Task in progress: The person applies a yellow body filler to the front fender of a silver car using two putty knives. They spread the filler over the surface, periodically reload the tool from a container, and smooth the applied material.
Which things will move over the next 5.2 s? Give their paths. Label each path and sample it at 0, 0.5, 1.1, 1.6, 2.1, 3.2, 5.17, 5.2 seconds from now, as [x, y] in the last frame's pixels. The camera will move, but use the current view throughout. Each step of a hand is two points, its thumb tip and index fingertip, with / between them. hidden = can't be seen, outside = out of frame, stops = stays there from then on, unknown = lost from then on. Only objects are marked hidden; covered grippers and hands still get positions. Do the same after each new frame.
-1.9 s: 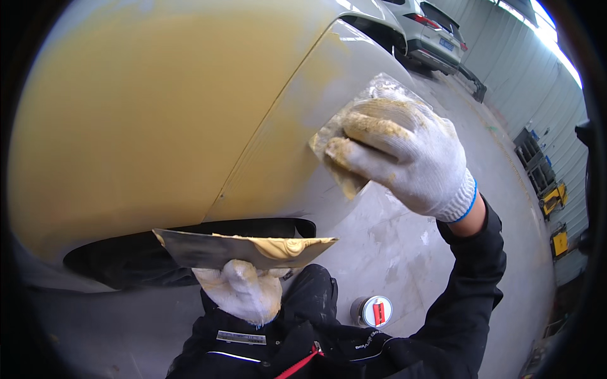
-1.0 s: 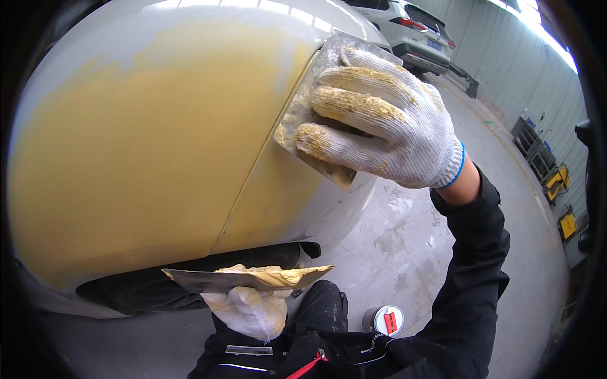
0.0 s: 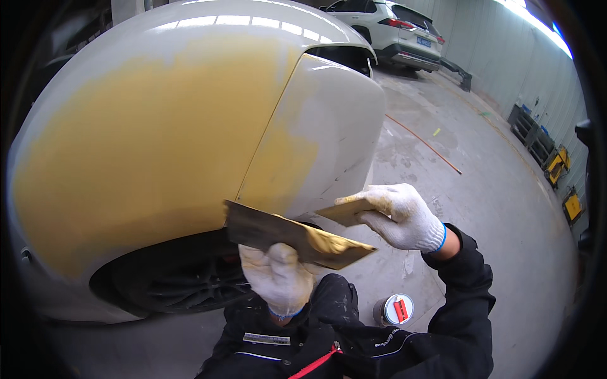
wide metal putty knife with yellow filler: [292, 239] [269, 254] [276, 224] [249, 257] [248, 260] [251, 275] [220, 316] [218, 316]
translucent plastic filler spreader: [349, 210] [338, 57] [357, 191] [319, 111] [317, 135] [358, 65] [329, 177] [324, 168]
left hand: [285, 248]/[268, 213] [256, 266]/[236, 228] [254, 240]/[240, 209] [249, 261]/[209, 240] [245, 265]/[213, 241] [225, 282]/[236, 252] [198, 316]/[202, 300] [197, 316]/[200, 300]
right hand: [365, 227]/[348, 209] [368, 71]/[354, 55] [391, 180]/[371, 159] [328, 88]/[330, 90] [334, 111]/[338, 106] [356, 50]/[349, 61] [339, 173]/[328, 160] [341, 161]/[328, 151]

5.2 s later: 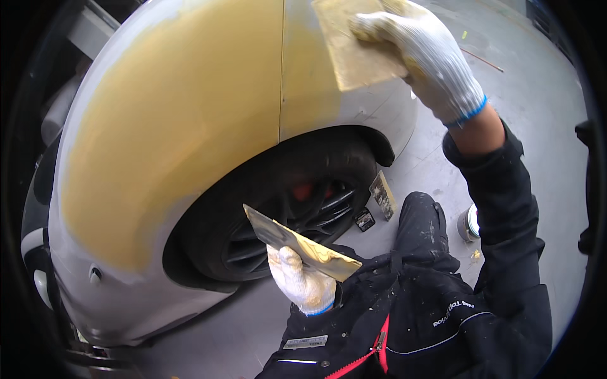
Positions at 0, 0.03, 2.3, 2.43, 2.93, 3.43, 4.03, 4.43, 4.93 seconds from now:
wide metal putty knife with yellow filler: [299, 246] [297, 247] [297, 259] [297, 257] [292, 248] [296, 249] [292, 252] [290, 256] [282, 260]
translucent plastic filler spreader: [360, 45] [351, 38] [339, 252] [348, 257] [356, 185] [334, 23] [321, 7] [314, 74] [307, 147]
left hand: [275, 252]/[276, 234] [274, 253]/[275, 235] [272, 255]/[277, 243] [273, 252]/[285, 243] [274, 242]/[291, 240] [276, 240]/[293, 237] [274, 243]/[289, 240] [273, 256]/[283, 245] [268, 265]/[279, 255]
right hand: [367, 35]/[353, 32] [363, 23]/[349, 24] [343, 254]/[329, 237] [349, 263]/[334, 247] [355, 192]/[351, 174] [343, 7]/outside [332, 5]/outside [310, 60]/[298, 40] [300, 156]/[301, 135]

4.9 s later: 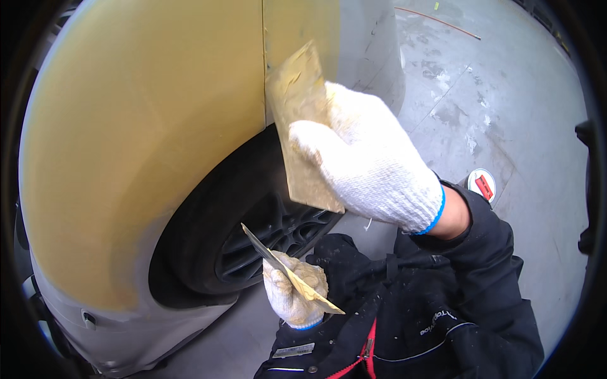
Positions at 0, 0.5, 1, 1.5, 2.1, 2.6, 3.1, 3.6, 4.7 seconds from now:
wide metal putty knife with yellow filler: [289, 274] [265, 271] [356, 210] [356, 193] [355, 213] [356, 209] [356, 209] [333, 196] [326, 250]
translucent plastic filler spreader: [303, 128] [343, 179] [393, 251] [401, 217] outside outside outside outside [307, 76]
left hand: [273, 283]/[284, 268] [246, 272]/[257, 266] [341, 225]/[325, 202] [334, 194]/[339, 177] [335, 219]/[339, 191] [336, 215]/[336, 183] [335, 213]/[338, 185] [313, 213]/[306, 182] [300, 255]/[303, 237]
right hand: [296, 142]/[293, 114] [344, 180]/[342, 156] [373, 230]/[358, 206] [402, 219]/[373, 211] outside outside outside [451, 41]/outside [322, 95]/[303, 69]

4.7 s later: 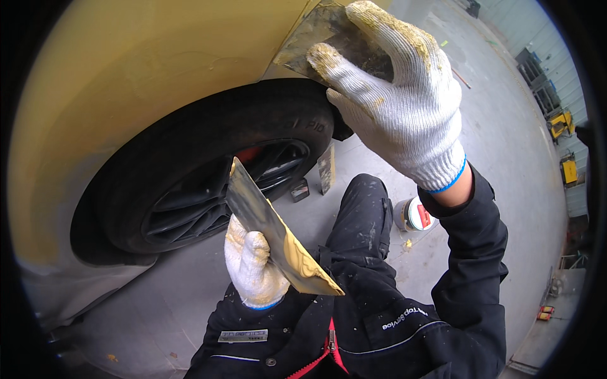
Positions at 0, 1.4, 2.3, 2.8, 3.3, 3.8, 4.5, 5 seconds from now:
wide metal putty knife with yellow filler: [275, 234] [243, 225] [250, 228] [239, 219] [263, 212] [260, 216] [265, 195] [281, 204]
translucent plastic filler spreader: [334, 47] [314, 238] [352, 28] [366, 63] [348, 113] [377, 13] [355, 156] [393, 19]
left hand: [247, 234]/[252, 215] [207, 220]/[226, 202] [218, 223]/[238, 208] [204, 214]/[219, 201] [231, 212]/[254, 186] [212, 210]/[239, 190] [217, 202]/[226, 178] [237, 197]/[261, 185]
right hand: [335, 72]/[337, 39] [337, 256]/[312, 235] [351, 28]/[358, 4] [362, 115]/[349, 49] [359, 152]/[343, 121] outside/[375, 12] [403, 202]/[370, 131] [396, 49]/[384, 5]

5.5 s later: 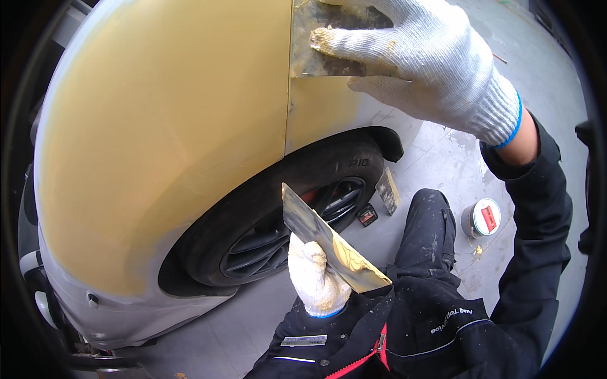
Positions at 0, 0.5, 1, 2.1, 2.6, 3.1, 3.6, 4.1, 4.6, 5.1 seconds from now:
wide metal putty knife with yellow filler: [331, 243] [332, 241] [318, 235] [317, 252] [309, 255] [295, 264] [265, 284] [279, 279] [293, 260] [319, 265]
translucent plastic filler spreader: [340, 40] [343, 25] [392, 73] [378, 28] outside [332, 111] [309, 198] [364, 275] [378, 240] [358, 114]
left hand: [293, 243]/[311, 229] [301, 243]/[313, 225] [300, 250]/[297, 217] [288, 250]/[307, 235] [280, 252]/[298, 238] [273, 263]/[289, 254] [249, 280]/[259, 287] [267, 272]/[278, 274] [278, 258]/[296, 248] [295, 259]/[307, 249]
right hand: [341, 36]/[330, 28] [361, 42]/[340, 21] [414, 127]/[388, 70] outside outside [333, 126]/[331, 88] [307, 207]/[311, 196] [355, 272]/[346, 264] [386, 256]/[364, 222] [389, 140]/[352, 126]

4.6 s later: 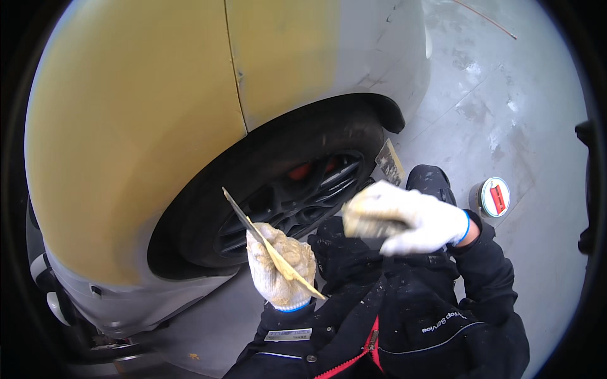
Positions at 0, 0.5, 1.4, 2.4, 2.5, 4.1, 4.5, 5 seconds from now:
wide metal putty knife with yellow filler: [270, 247] [303, 251] [298, 245] [315, 241] [315, 241] [332, 226] [336, 222] [336, 223]
translucent plastic filler spreader: [372, 224] [334, 78] [318, 67] [307, 45] [305, 43] [332, 24] outside outside
left hand: [255, 245]/[273, 234] [277, 243]/[291, 233] [268, 245]/[279, 226] [283, 244]/[294, 221] [283, 244]/[294, 221] [306, 234]/[312, 198] [309, 226]/[313, 197] [312, 227]/[315, 195]
right hand: [380, 242]/[356, 203] [378, 109]/[323, 92] [359, 110]/[309, 68] [347, 69]/[290, 61] [345, 66]/[289, 58] [376, 57]/[317, 19] [346, 25]/outside [337, 7]/outside

